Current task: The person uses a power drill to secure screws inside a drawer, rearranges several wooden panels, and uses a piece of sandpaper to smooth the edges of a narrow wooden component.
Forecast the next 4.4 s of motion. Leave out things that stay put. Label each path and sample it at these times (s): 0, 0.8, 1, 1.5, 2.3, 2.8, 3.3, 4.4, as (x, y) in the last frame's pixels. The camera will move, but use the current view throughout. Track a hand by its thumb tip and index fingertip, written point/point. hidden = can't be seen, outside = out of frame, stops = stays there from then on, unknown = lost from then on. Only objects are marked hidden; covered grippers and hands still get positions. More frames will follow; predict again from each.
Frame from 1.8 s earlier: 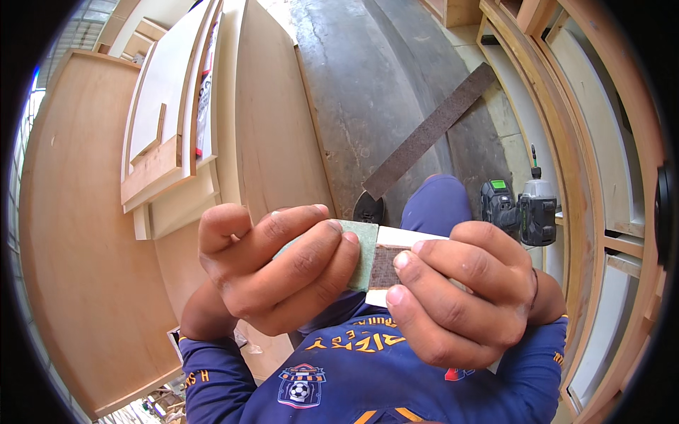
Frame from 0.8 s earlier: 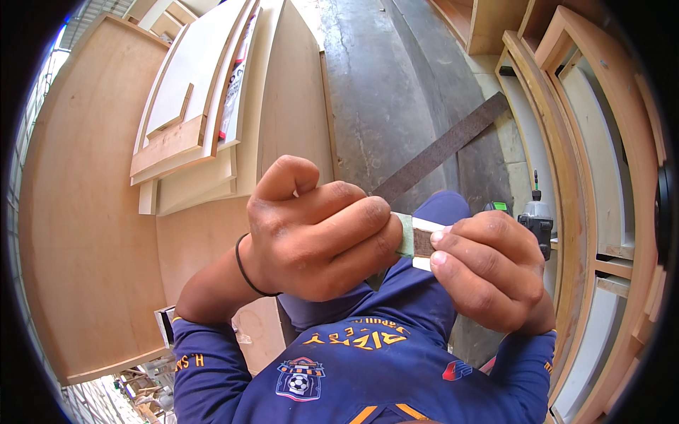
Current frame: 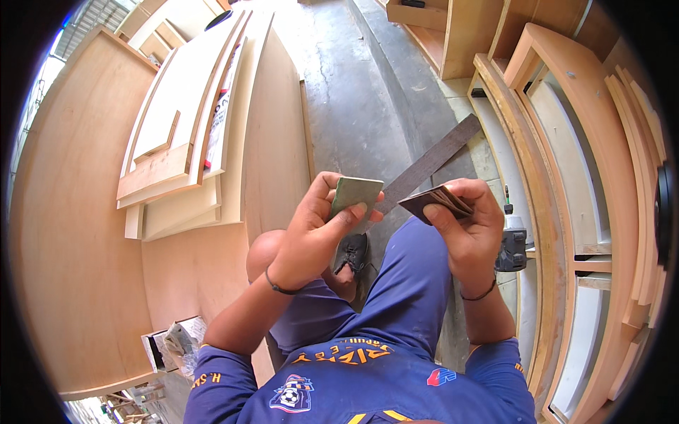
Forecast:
folded green sandpaper: (356, 197) (361, 253) (332, 220) (356, 196) (419, 175) (454, 105) (471, 93) (280, 182)
small brown and white laminate pieces: (435, 202) (430, 237) (398, 209) (418, 194) (457, 173) (481, 108) (493, 100) (310, 168)
cordless power drill: (510, 242) (510, 242) (510, 242) (510, 242) (510, 242) (513, 235) (514, 230) (508, 228)
left hand: (366, 209)/(359, 182) (389, 234)/(383, 229) (369, 212)/(357, 203) (390, 196)/(384, 188) (455, 175)/(448, 170) (481, 112)/(476, 106) (494, 103)/(487, 98) (307, 172)/(305, 163)
right hand: (429, 208)/(446, 192) (434, 250)/(462, 232) (438, 216)/(460, 189) (429, 213)/(432, 200) (490, 253)/(528, 227) (505, 247)/(531, 220) (499, 249)/(527, 219) (501, 244)/(528, 215)

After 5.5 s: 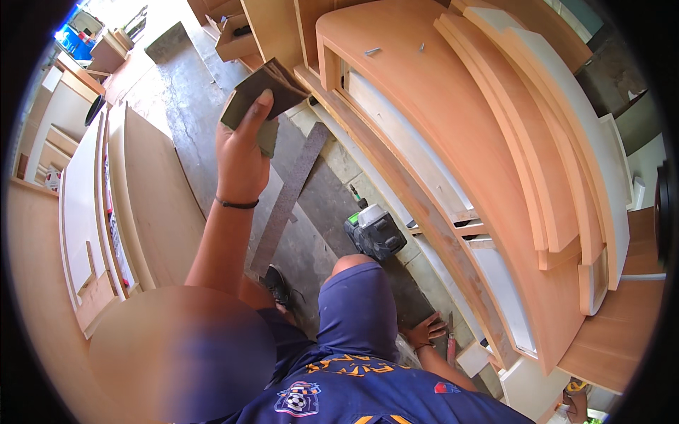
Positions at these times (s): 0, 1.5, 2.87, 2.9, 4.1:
folded green sandpaper: (230, 110) (332, 30) (266, 144) (268, 145) (285, 182)
small brown and white laminate pieces: (272, 89) (367, 27) (293, 148) (297, 151) (308, 190)
cordless power drill: (375, 232) (375, 232) (388, 250) (393, 253) (429, 290)
white wooden drawer: (405, 146) (405, 146) (405, 146) (405, 146) (390, 148)
thin green sandpaper piece: (267, 138) (351, 63) (274, 171) (276, 173) hidden
left hand: (263, 95)/(265, 83) (361, 28)/(364, 22) (285, 151)/(292, 145) (289, 154)/(295, 149) (301, 190)/(300, 187)

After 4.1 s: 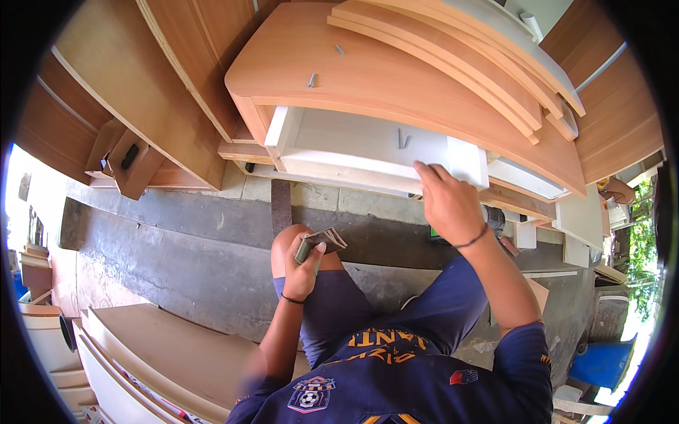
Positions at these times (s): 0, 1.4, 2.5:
folded green sandpaper: (303, 250) (333, 275) (325, 248)
small brown and white laminate pieces: (328, 240) (348, 253) (340, 231)
white wooden drawer: (377, 152) (352, 160) (374, 127)
thin green sandpaper piece: hidden (372, 144) (379, 171)
left hand: (323, 245)/(319, 243) (341, 261)/(336, 256) (339, 236)/(335, 238)
right hand: (426, 186)/(419, 166) (390, 148)/(377, 132) (383, 172)/(380, 166)

